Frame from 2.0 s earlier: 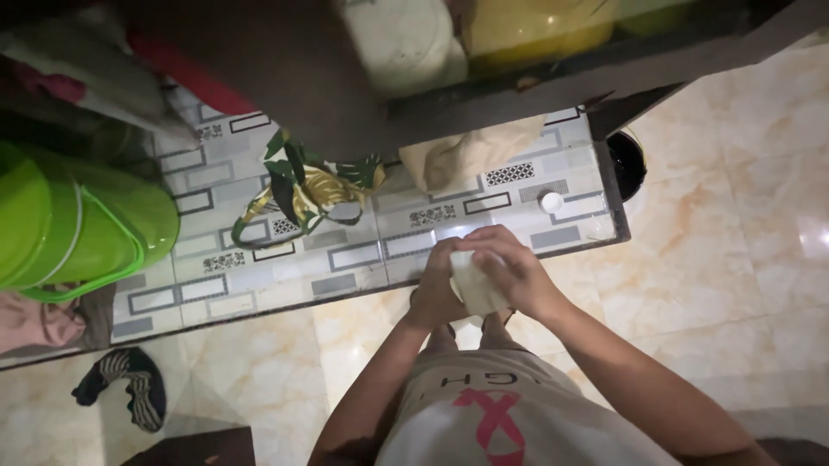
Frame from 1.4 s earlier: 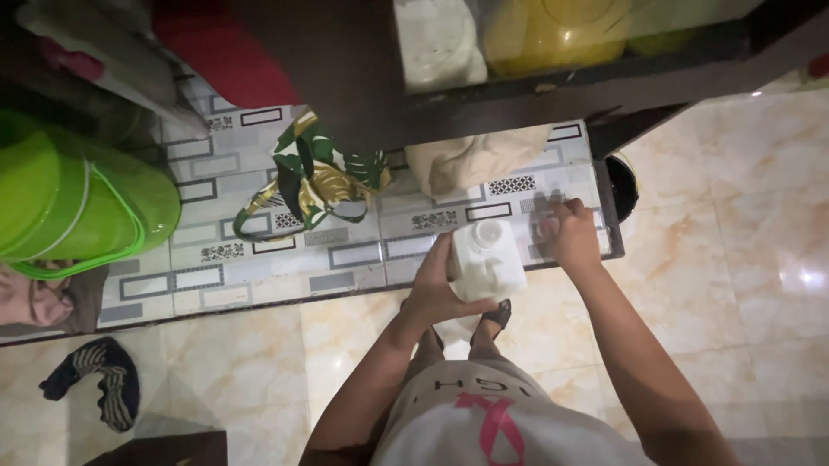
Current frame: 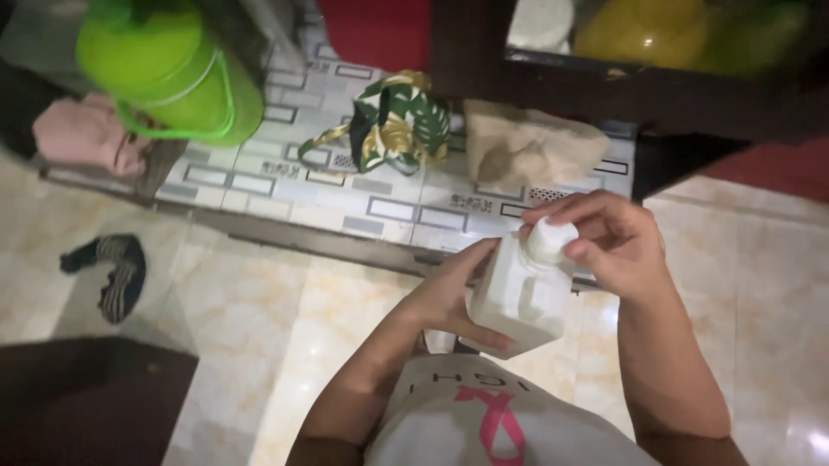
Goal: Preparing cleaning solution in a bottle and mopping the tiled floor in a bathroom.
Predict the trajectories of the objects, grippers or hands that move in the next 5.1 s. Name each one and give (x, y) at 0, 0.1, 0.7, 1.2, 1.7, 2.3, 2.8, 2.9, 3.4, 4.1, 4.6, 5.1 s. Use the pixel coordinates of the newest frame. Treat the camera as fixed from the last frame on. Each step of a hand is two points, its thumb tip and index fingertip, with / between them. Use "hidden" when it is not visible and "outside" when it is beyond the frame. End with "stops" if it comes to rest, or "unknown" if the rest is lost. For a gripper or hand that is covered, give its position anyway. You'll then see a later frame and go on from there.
white plastic jug bottle: (522, 295) (516, 303) (430, 310) (290, 306) (277, 243) (303, 138) (303, 163) (309, 147) (307, 125) (311, 124) (290, 86) (313, 28)
white screw cap: (552, 238) (552, 255) (447, 271) (299, 268) hidden hidden hidden hidden (278, 76) (286, 74) (262, 46) hidden
translucent bottle with pink cap: (278, 32) (278, 32) (278, 32) (278, 32) (278, 32) (278, 32) (278, 32) (278, 32) (278, 32) (278, 32) (286, 32) (362, 40)
left hand: (503, 350)/(520, 245) (505, 361)/(507, 253) (416, 369)/(415, 264) (266, 352)/(297, 261) (261, 282)/(275, 205) (318, 166)/(274, 118) (298, 193)/(300, 127) (318, 172)/(284, 113) (322, 154)/(276, 113) (322, 152)/(276, 107) (318, 105)/(254, 71) (333, 58)/(274, 9)
right hand: (559, 245)/(561, 228) (543, 282)/(553, 248) (476, 289)/(450, 225) (306, 260)/(316, 249) (289, 193)/(297, 191) (271, 90)/(278, 89) (279, 98)/(301, 102) (286, 87)/(310, 93) (289, 89)/(282, 73) (287, 95)/(307, 88) (281, 28)/outside (358, 53)/(373, 41)

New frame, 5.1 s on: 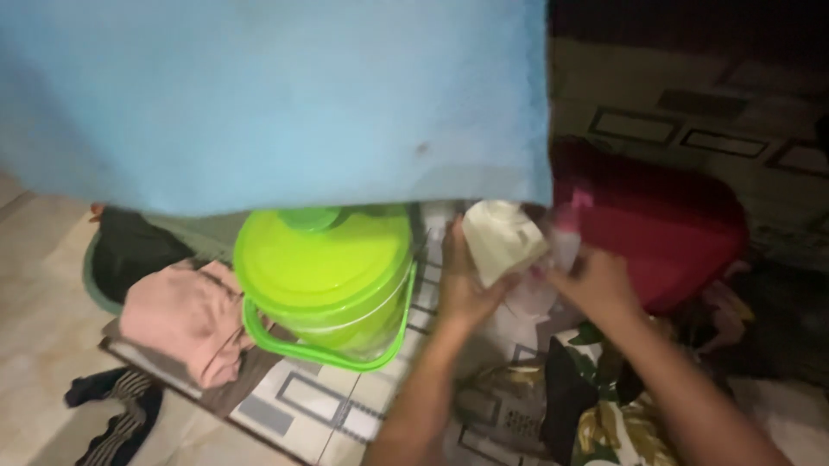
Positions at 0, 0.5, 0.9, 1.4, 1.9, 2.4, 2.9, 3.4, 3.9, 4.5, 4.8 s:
translucent bottle with pink cap: (551, 259) (536, 282) (496, 267) (479, 278) (486, 264) (442, 249) hidden hidden hidden hidden hidden
left hand: (517, 278)/(460, 216) (470, 230)/(464, 217) (482, 244)/(476, 228) (493, 287)/(480, 271) (501, 286)/(495, 266) (258, 399)/(266, 396) outside outside outside outside outside
right hand: (543, 273)/(558, 260) (537, 289)/(550, 281) (505, 255)/(511, 245) (506, 238)/(510, 225) (511, 248)/(524, 243) (280, 403)/(281, 392) outside/(1, 306) outside outside outside outside

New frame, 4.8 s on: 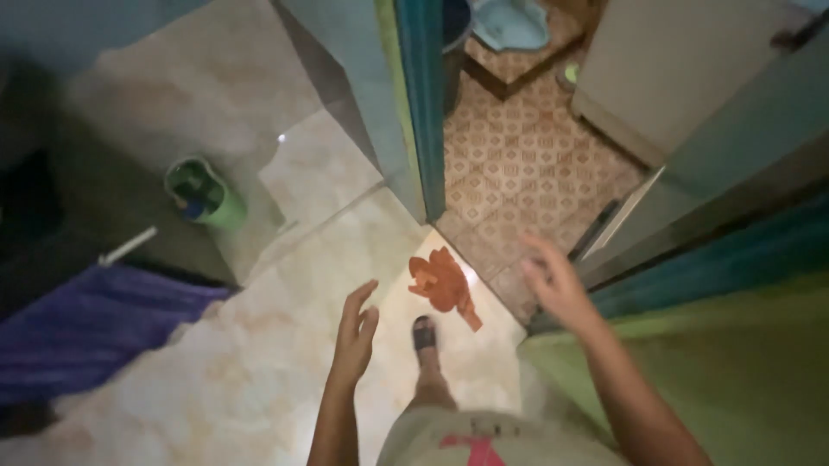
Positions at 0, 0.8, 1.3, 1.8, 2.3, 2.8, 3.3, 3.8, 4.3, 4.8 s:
green and white handled mop: (570, 75) (570, 75) (570, 75) (570, 75) (614, 39) (555, 65) (491, 104) (447, 121) (457, 139) (439, 143)
magenta water dipper: hidden (385, 15) (385, 15) (385, 15) (385, 15) (385, 15) (385, 15) (385, 15) (389, 24) (427, 64)
left hand: (374, 309)/(373, 286) (590, 11)/(596, 5) outside outside outside outside outside outside outside outside
right hand: (526, 266)/(525, 239) (665, 47)/(667, 44) outside outside outside outside outside (461, 25)/(449, 25) (400, 24)/(399, 13) (437, 72)/(433, 61)

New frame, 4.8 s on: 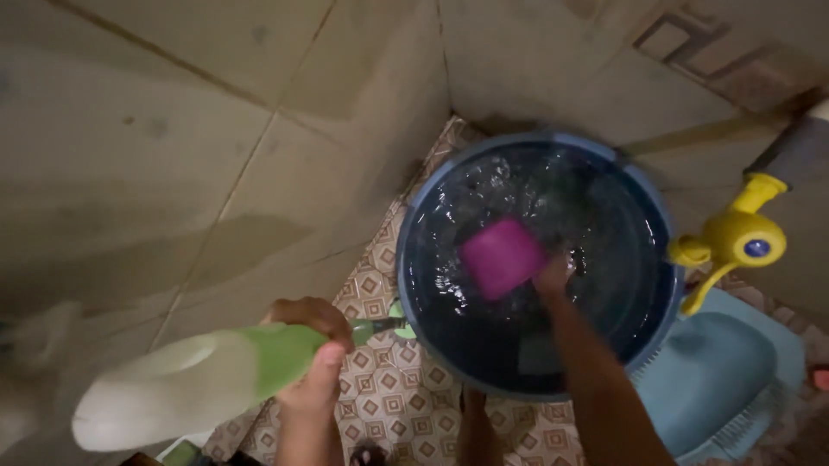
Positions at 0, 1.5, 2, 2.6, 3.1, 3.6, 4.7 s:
green and white handled mop: (291, 352) (424, 331) (429, 378) (383, 345) (377, 356) (363, 406) (362, 351)
magenta water dipper: (503, 258) outside outside outside outside outside outside
left hand: (344, 343)/(324, 327) (406, 434)/(397, 401) outside (389, 455)/(391, 431) (391, 430)/(378, 428) (369, 449)/(362, 438) (382, 424)/(377, 417)
right hand: (526, 261)/(554, 244) outside outside outside outside outside outside

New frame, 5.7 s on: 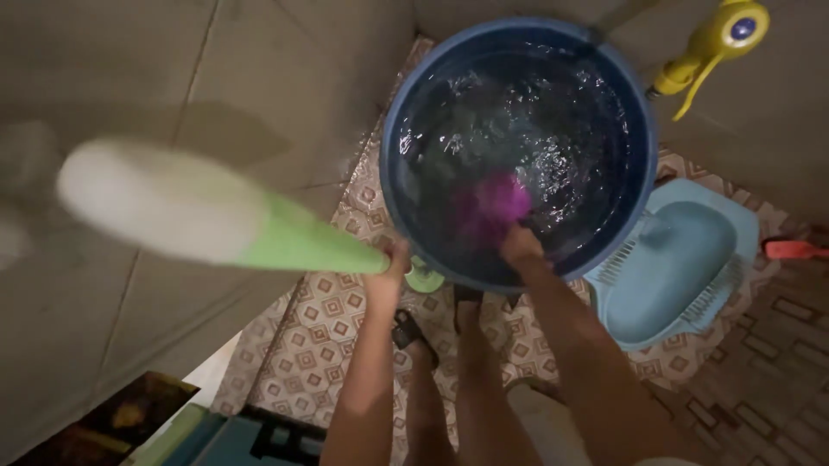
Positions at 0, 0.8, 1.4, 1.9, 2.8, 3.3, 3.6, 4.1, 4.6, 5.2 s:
green and white handled mop: (330, 249) (311, 321) (335, 347) (326, 313) (316, 337) (318, 331) (325, 355) (343, 299) (323, 349) (329, 359)
magenta water dipper: (494, 207) (543, 315) (534, 383) (528, 372) (530, 367) (537, 360) (535, 360) (530, 352) (519, 337) (535, 282)
left hand: (405, 243)/(404, 256) (398, 321)/(393, 322) (406, 346)/(392, 350) (390, 308)/(384, 312) (373, 315)/(374, 325) (373, 313)/(373, 321) (390, 329)/(379, 337) (400, 297)/(394, 304) (387, 322)/(383, 324) (405, 347)/(389, 343)
right hand: (500, 235)/(509, 227) (552, 365)/(550, 369) (539, 420)/(544, 422) (535, 408)/(544, 408) (535, 404)/(547, 400) (540, 396)/(551, 390) (537, 393)/(548, 388) (519, 389)/(537, 388) (507, 386)/(516, 377) (526, 337)/(533, 325)

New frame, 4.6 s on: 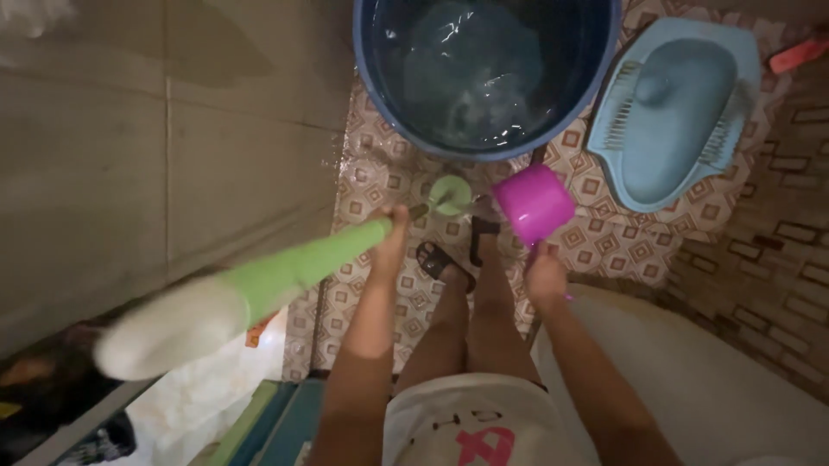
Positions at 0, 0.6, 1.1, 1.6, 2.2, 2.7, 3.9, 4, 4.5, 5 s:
green and white handled mop: (352, 242) (358, 237) (340, 242) (340, 233) (346, 231) (353, 229) (365, 216) (368, 243) (354, 230) (419, 177)
magenta water dipper: (534, 203) (532, 134) (494, 95) (476, 103) (523, 142) (542, 228) (543, 219) (545, 221) (545, 215) (538, 198)
left hand: (402, 204)/(400, 210) (422, 208)/(407, 214) (386, 193)/(385, 198) (389, 182)/(388, 190) (414, 195)/(410, 200) (422, 219)/(416, 219) (428, 222)/(415, 219) (431, 231)/(419, 226) (419, 216)/(409, 215) (463, 180)/(451, 186)
right hand: (534, 250)/(540, 241) (537, 189)/(541, 177) (518, 120)/(522, 112) (496, 109)/(514, 110) (549, 177)/(550, 183) (560, 258)/(568, 263) (552, 245)/(565, 246) (552, 242)/(566, 244) (550, 241)/(565, 242) (536, 248)/(548, 248)

